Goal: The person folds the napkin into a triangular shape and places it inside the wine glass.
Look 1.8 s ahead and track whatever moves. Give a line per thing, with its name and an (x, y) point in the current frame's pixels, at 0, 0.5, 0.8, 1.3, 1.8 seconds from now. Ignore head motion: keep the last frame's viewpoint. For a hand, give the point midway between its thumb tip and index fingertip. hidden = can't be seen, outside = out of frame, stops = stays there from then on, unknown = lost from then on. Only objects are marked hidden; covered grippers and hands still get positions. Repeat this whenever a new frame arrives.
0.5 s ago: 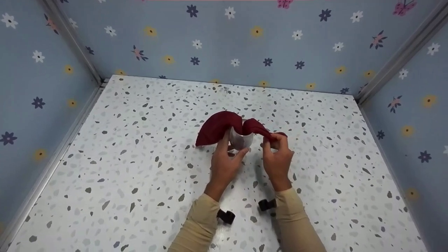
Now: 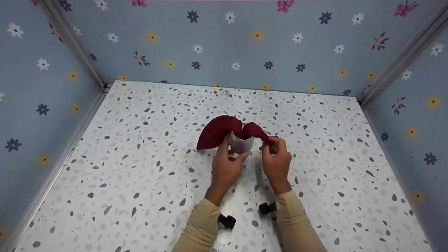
left hand: (234, 138) (234, 138) (234, 138) (232, 139) (229, 146)

